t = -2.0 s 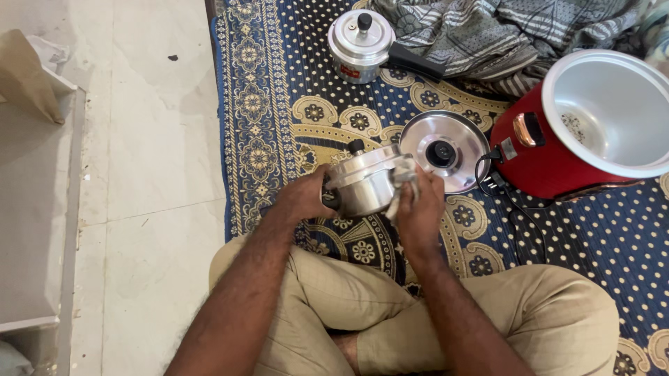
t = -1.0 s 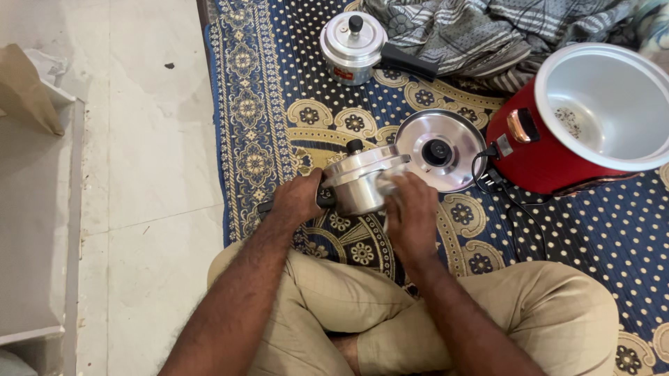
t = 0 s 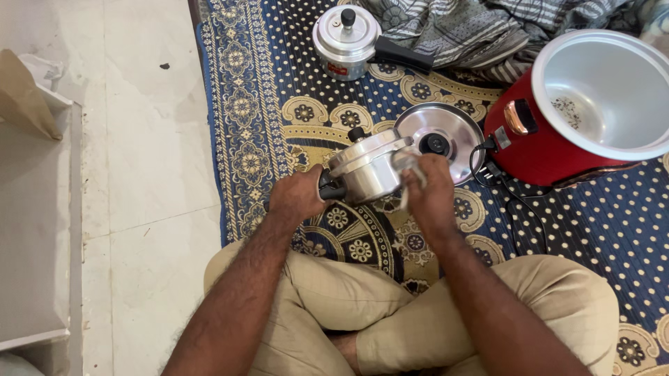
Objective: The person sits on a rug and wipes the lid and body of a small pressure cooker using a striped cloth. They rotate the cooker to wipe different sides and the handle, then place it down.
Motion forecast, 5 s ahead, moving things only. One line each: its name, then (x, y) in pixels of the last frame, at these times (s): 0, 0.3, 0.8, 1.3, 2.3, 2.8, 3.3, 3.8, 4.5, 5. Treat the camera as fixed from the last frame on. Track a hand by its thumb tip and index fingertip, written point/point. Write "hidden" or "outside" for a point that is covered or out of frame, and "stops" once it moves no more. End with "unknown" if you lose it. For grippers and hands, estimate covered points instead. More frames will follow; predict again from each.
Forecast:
small striped wiping cloth: (407, 170) (373, 181) (421, 168) (371, 161) (385, 143) (390, 147) (397, 163) (388, 170) (412, 177) (393, 146)
left hand: (333, 199)/(316, 180) (333, 196)/(318, 180) (331, 197)/(318, 183) (330, 199)/(317, 183) (320, 199)/(313, 181) (323, 196)/(315, 183) (330, 191)/(315, 182) (327, 200)/(313, 184) (323, 200)/(314, 183) (317, 202)/(313, 183)
right hand: (401, 173)/(396, 162) (383, 199)/(370, 179) (411, 166)/(410, 154) (383, 178)/(366, 163) (382, 147)/(379, 139) (387, 146)/(380, 137) (394, 179)/(390, 153) (378, 193)/(383, 163) (411, 170)/(406, 166) (397, 135)/(387, 130)

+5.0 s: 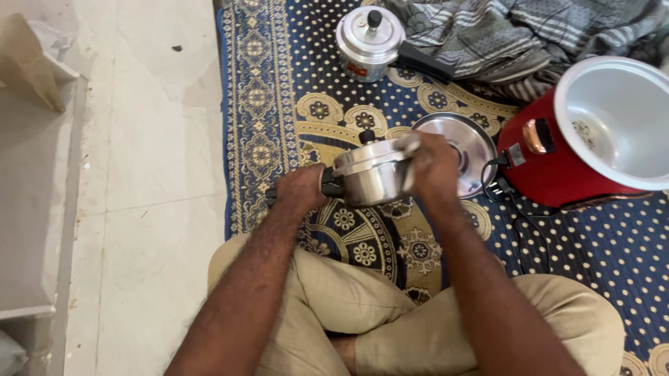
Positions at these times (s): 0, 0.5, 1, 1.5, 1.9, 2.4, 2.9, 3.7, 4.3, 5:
small striped wiping cloth: (408, 155) (363, 166) (403, 151) (392, 174) (411, 180) (417, 185) (415, 182) (376, 203) (411, 198) (405, 163)
left hand: (325, 202)/(322, 183) (327, 204)/(324, 182) (332, 196)/(325, 186) (329, 198)/(324, 182) (326, 200)/(321, 181) (327, 201)/(320, 179) (319, 212)/(323, 171) (349, 199)/(345, 200) (361, 204)/(358, 174) (380, 218)/(353, 145)
right hand: (413, 143)/(403, 138) (379, 177)/(367, 150) (402, 162)/(396, 141) (387, 195)/(384, 168) (411, 184)/(418, 164) (394, 194)/(423, 162) (393, 196)/(422, 161) (377, 234)/(369, 182) (412, 212)/(400, 189) (409, 165)/(402, 160)

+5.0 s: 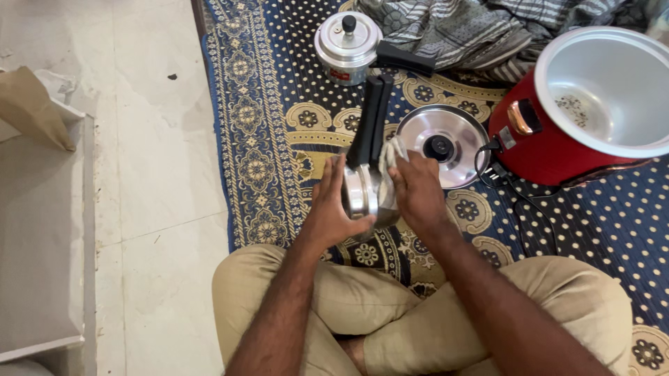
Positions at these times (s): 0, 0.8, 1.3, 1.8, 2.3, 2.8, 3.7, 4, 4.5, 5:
small striped wiping cloth: (390, 167) (386, 184) (386, 175) (347, 147) (357, 210) (372, 181) (387, 185) (380, 162) (382, 165) (394, 201)
left hand: (372, 223)/(337, 155) (374, 215)/(335, 150) (366, 232)/(331, 151) (364, 229)/(330, 151) (362, 233)/(334, 152) (355, 232)/(338, 152) (353, 231)/(340, 150) (353, 229)/(338, 148) (357, 227)/(338, 147) (359, 224)/(338, 145)
right hand: (393, 169)/(387, 164) (393, 181)/(382, 165) (386, 175)/(379, 155) (355, 160)/(348, 140) (365, 218)/(355, 202) (374, 196)/(377, 170) (393, 190)/(389, 173) (388, 165)/(377, 148) (385, 170)/(378, 151) (393, 197)/(390, 174)

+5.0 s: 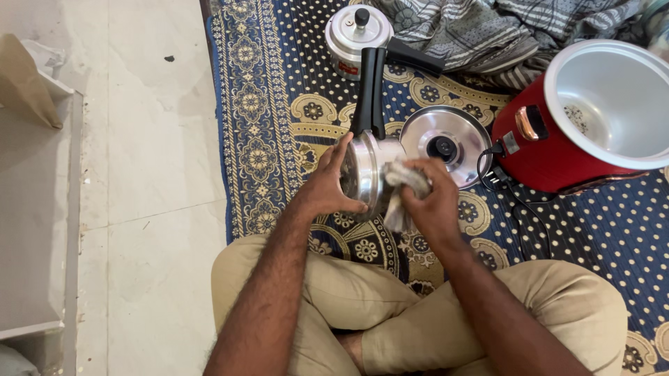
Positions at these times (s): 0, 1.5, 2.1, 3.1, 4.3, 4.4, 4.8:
small striped wiping cloth: (401, 190) (367, 192) (397, 178) (391, 157) (397, 157) (396, 151) (398, 176)
left hand: (363, 212)/(347, 130) (364, 213)/(344, 131) (368, 210)/(343, 130) (371, 209)/(342, 134) (375, 199)/(337, 137) (374, 199)/(339, 139) (367, 180)/(333, 141)
right hand: (400, 186)/(399, 163) (375, 207)/(362, 183) (404, 185)/(393, 164) (399, 158)/(390, 134) (399, 164)/(394, 142) (397, 159)/(396, 134) (390, 194)/(400, 153)

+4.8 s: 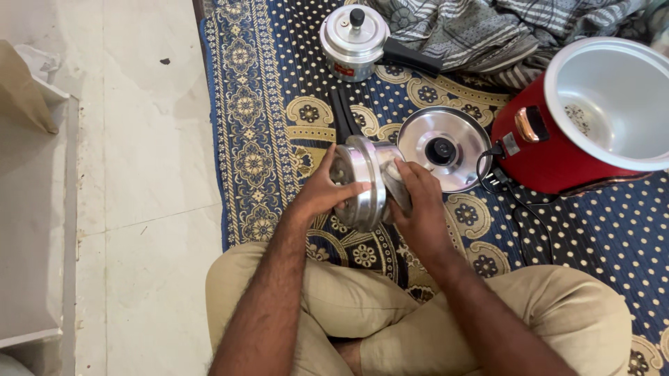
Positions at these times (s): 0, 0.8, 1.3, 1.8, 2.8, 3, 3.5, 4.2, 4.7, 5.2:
small striped wiping cloth: (396, 184) (398, 172) (392, 163) (385, 150) (366, 185) (358, 158) (362, 170) (386, 183) (385, 185) (393, 180)
left hand: (365, 188)/(331, 147) (365, 199)/(342, 142) (362, 196)/(341, 143) (365, 189)/(342, 138) (365, 206)/(351, 142) stops
right hand: (389, 201)/(398, 160) (397, 188)/(396, 144) (387, 187)/(388, 159) (399, 160)/(388, 146) (373, 201)/(364, 171) (369, 182)/(361, 149) (363, 194)/(362, 163) (387, 191)/(390, 161) (399, 194)/(397, 161) (402, 186)/(392, 163)

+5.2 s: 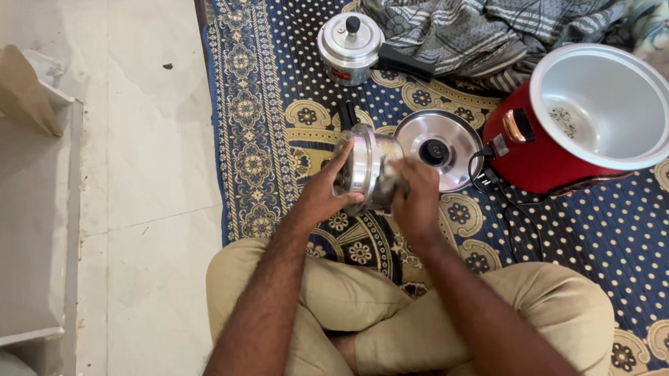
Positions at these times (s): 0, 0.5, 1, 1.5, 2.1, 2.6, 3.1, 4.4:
small striped wiping cloth: (390, 179) (384, 176) (387, 170) (387, 165) (393, 157) (388, 148) (393, 160) (396, 209)
left hand: (364, 201)/(349, 139) (364, 201)/(351, 139) (366, 197)/(353, 142) (366, 193)/(350, 142) (368, 193)/(351, 141) (367, 190)/(351, 139) (366, 190)/(350, 141) (342, 181)/(342, 165)
right hand: (398, 184)/(389, 162) (393, 179)/(389, 154) (398, 180)/(388, 155) (402, 174)/(388, 146) (403, 162)/(389, 138) (405, 156)/(387, 129) (396, 164)/(386, 143) (403, 192)/(408, 182)

